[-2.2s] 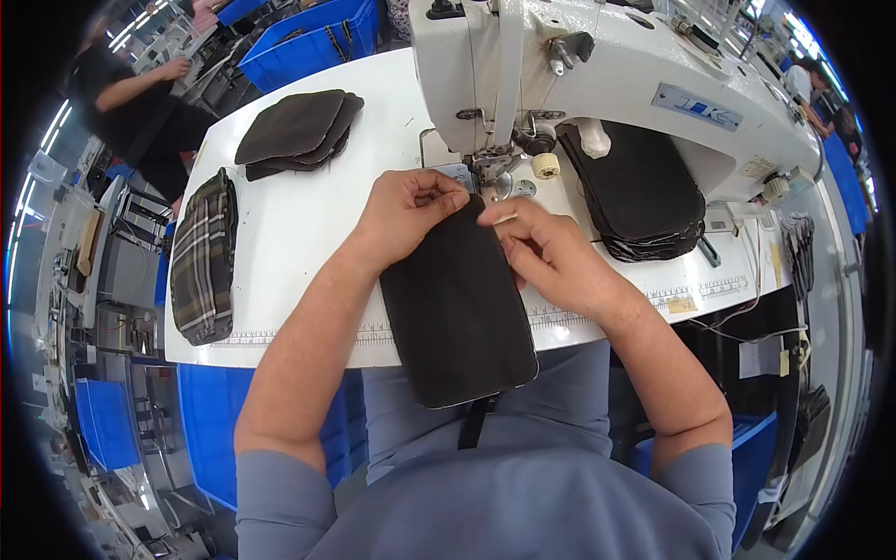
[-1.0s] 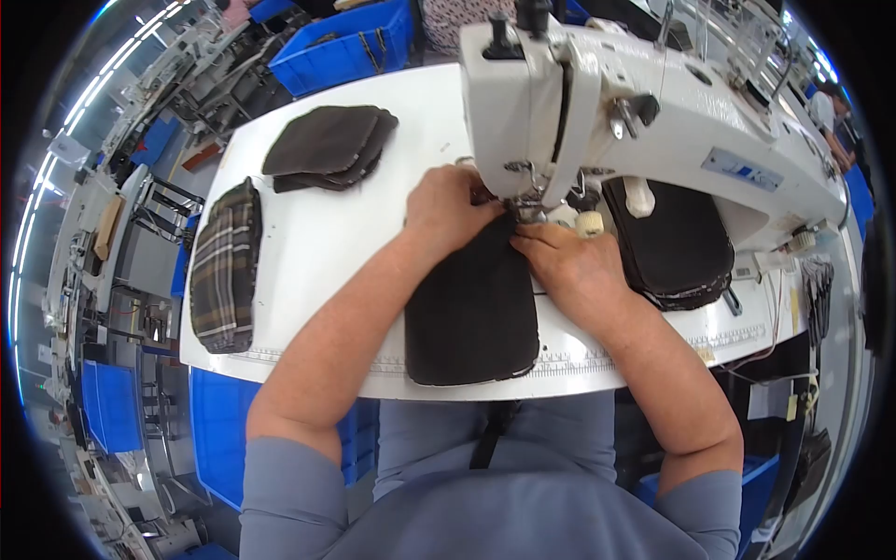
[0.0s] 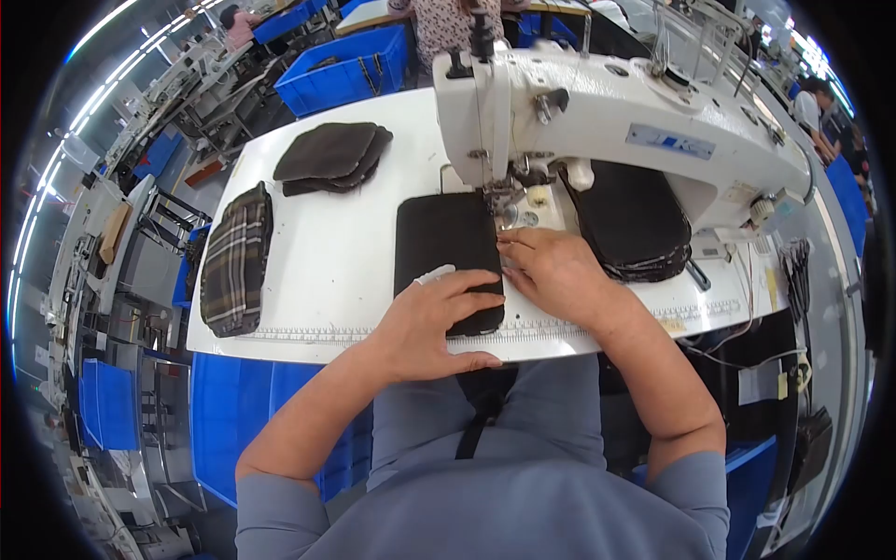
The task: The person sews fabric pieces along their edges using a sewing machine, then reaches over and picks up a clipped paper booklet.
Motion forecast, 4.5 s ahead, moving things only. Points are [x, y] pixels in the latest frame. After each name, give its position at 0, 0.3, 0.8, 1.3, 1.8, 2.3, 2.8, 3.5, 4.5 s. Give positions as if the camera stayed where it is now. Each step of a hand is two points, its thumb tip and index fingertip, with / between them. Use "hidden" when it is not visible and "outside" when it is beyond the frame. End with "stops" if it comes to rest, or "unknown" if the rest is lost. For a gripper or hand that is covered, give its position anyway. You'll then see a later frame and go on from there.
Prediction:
dark rounded fabric panel: [447, 260] [451, 263] [450, 261] [451, 261] [450, 257] [449, 254] [446, 238] [437, 184] [411, 223]
left hand: [490, 350]/[497, 303] [481, 326]/[485, 319] [472, 333]/[474, 324] [476, 339]/[481, 328] [472, 333]/[479, 322] [463, 333]/[485, 317] [457, 305]/[486, 293] [450, 230]/[481, 224] [477, 251]/[478, 226]
right hand: [514, 269]/[507, 249] [521, 343]/[514, 316] [509, 357]/[506, 335] [511, 356]/[504, 339] [509, 325]/[507, 314] [513, 331]/[508, 322] [509, 304]/[512, 296] [503, 251]/[500, 229] [508, 250]/[504, 227]

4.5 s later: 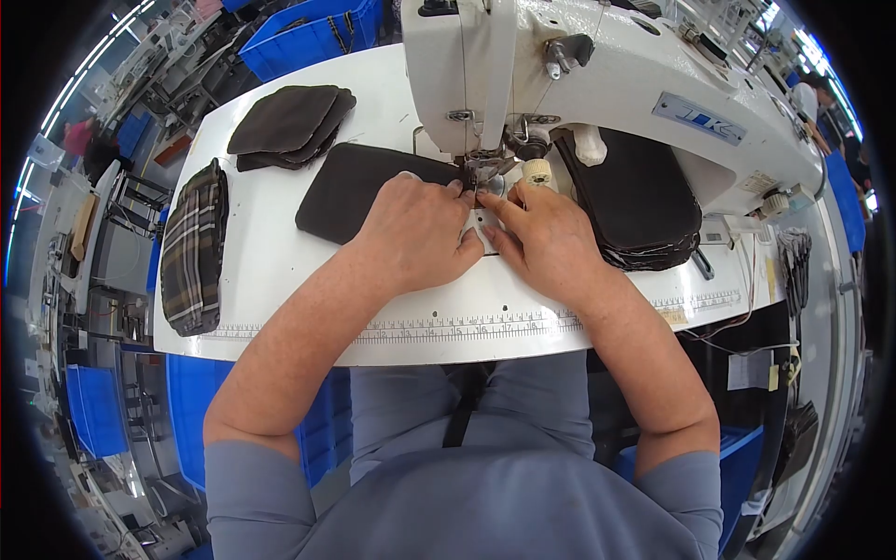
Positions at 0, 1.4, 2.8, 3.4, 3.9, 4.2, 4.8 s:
dark rounded fabric panel: [378, 199] [392, 218] [388, 216] [386, 194] [375, 182] [375, 207] [408, 255]
left hand: [456, 230]/[457, 199] [456, 264]/[465, 243] [452, 263]/[455, 255] [449, 240]/[463, 227] [449, 204]/[462, 188] [457, 210]/[462, 188] [464, 233]/[460, 186]
right hand: [493, 230]/[488, 202] [492, 276]/[491, 266] [487, 258]/[487, 252] [501, 241]/[486, 227] [494, 234]/[483, 198] stops

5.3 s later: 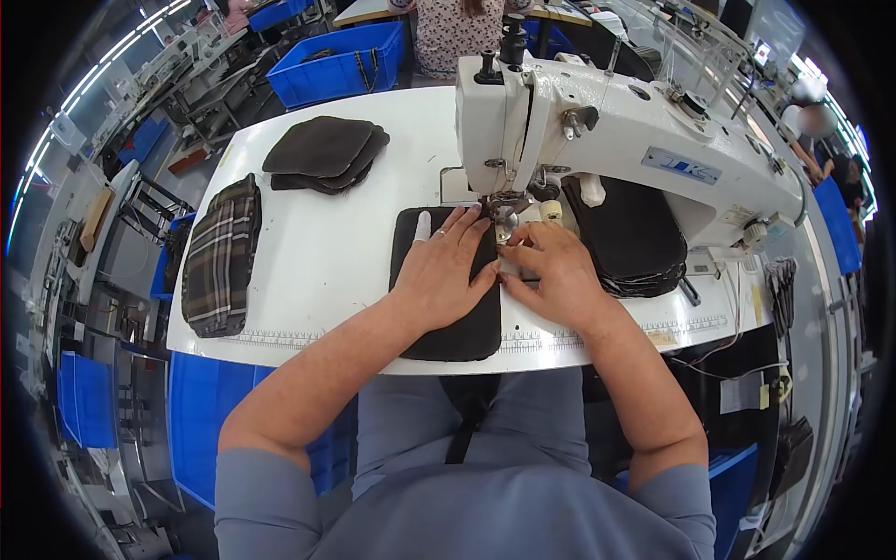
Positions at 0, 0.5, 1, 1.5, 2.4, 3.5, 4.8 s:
dark rounded fabric panel: [445, 283] [444, 283] [450, 285] [454, 281] [452, 281] [439, 195] [415, 246]
left hand: [491, 266]/[479, 220] [476, 366]/[496, 319] [479, 347]/[489, 337] [480, 354]/[493, 343] [480, 375]/[503, 314] [466, 255]/[480, 244] [474, 266]/[478, 227]
right hand: [511, 276]/[507, 252] [513, 357]/[510, 328] [511, 371]/[511, 356] [512, 374]/[510, 362] [517, 356]/[512, 343] [504, 266]/[501, 253] [510, 262]/[503, 242]

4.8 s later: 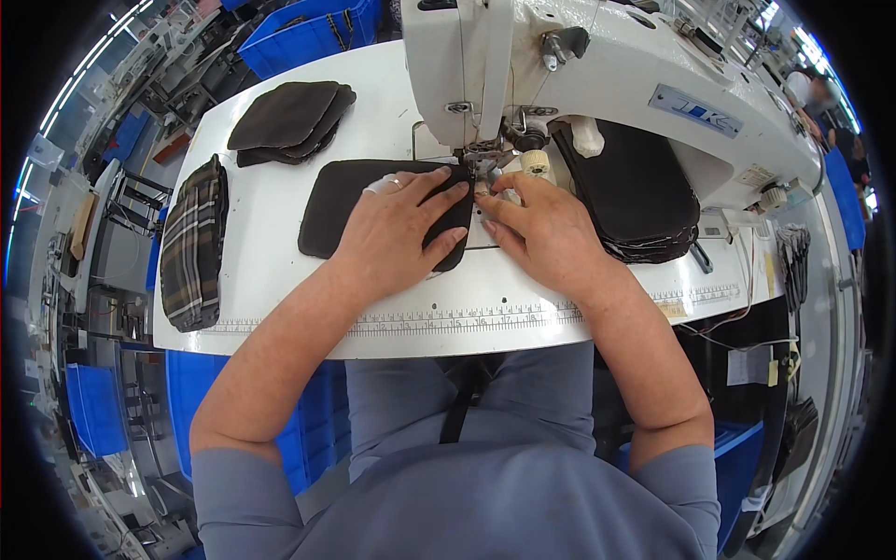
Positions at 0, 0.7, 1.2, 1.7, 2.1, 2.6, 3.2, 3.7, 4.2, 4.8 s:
dark rounded fabric panel: [384, 213] [388, 213] [390, 208] [391, 183] [389, 183] [382, 172] [412, 241] [390, 220] [373, 237] [338, 290]
left hand: [453, 231]/[456, 186] [454, 227]/[462, 195] [447, 237]/[470, 215] [432, 221]/[466, 208] [433, 220]/[460, 208] [439, 199]/[463, 182] [459, 217]/[465, 187] [446, 199]/[451, 164] [444, 241]/[450, 180] [309, 333]/[342, 315]
right hand: [494, 225]/[485, 201] [492, 251]/[485, 237] [490, 255]/[495, 251] [493, 229]/[491, 222] [496, 225]/[483, 210] [495, 216]/[483, 193] [497, 216]/[489, 198] [483, 220]/[489, 207] [484, 221]/[485, 203] [496, 220]/[480, 193]

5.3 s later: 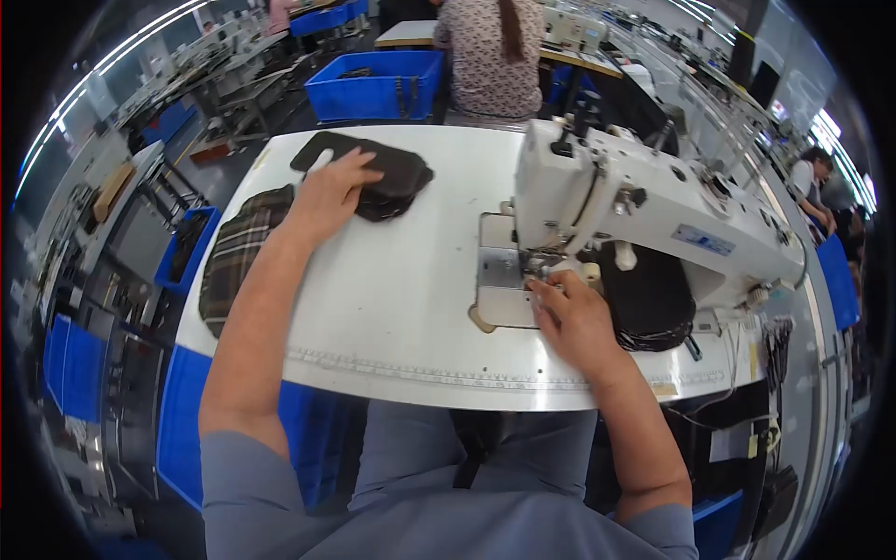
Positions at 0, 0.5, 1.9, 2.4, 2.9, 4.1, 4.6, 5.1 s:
dark rounded fabric panel: [648, 291] [648, 291] [502, 381] [506, 397] [503, 405] [531, 394] [543, 406] [546, 451]
plaid fabric panel: [238, 252] [238, 252] [238, 252] [238, 252] [238, 252] [249, 262] [371, 322] [463, 365]
left hand: [348, 180]/[372, 166] [562, 350]/[587, 335] [446, 435]/[443, 426] [482, 338]/[483, 327] [481, 367]/[478, 353] [245, 317]/[238, 308] [407, 358]/[413, 334] [455, 323]/[440, 284]
right hand: [541, 308]/[533, 283] [535, 330]/[533, 317] [562, 315]/[538, 307] [538, 356]/[541, 340] [527, 361]/[533, 349] [564, 343]/[554, 355] [570, 363]/[564, 367] [567, 410]/[569, 409]

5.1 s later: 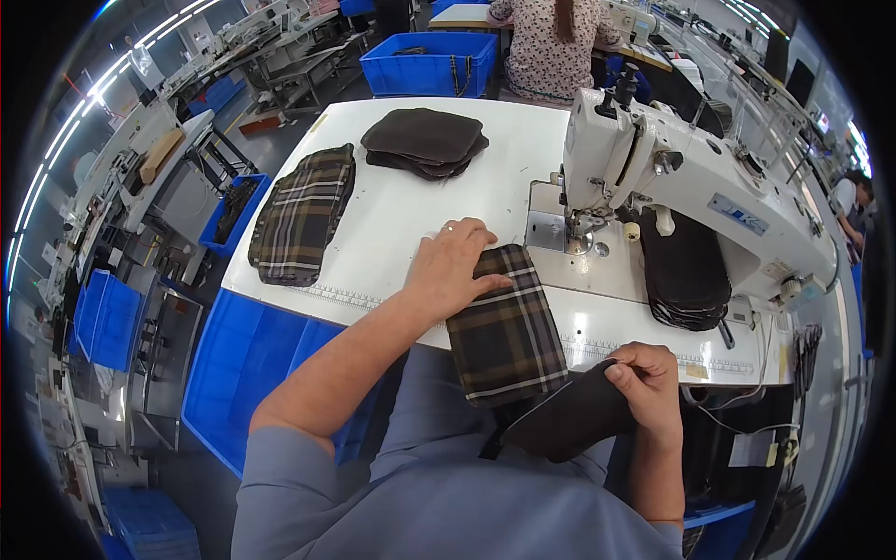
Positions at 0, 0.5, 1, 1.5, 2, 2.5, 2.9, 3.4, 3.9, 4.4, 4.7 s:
dark rounded fabric panel: [577, 414] [546, 405] [546, 351] [564, 377] [546, 371] [549, 365] [549, 363] [547, 362] [505, 336] [522, 301] [521, 295]
left hand: [502, 278]/[490, 240] [510, 286]/[493, 263] [550, 310]/[547, 309] [563, 340]/[563, 323] [542, 341]/[551, 331] [546, 337]/[551, 323] [547, 334]/[548, 323] [544, 330]/[542, 324] [541, 264]/[539, 258] [557, 233]/[547, 226] [557, 224]/[548, 218]
right hand: [602, 368]/[604, 369] [565, 365]/[570, 366] [568, 332]/[584, 328] [595, 321]/[606, 332] [562, 350]/[580, 355] [563, 345]/[579, 349] [562, 343]/[576, 347] [560, 341]/[577, 341] [562, 316]/[554, 289] [580, 276]/[573, 263] [583, 269]/[574, 254]

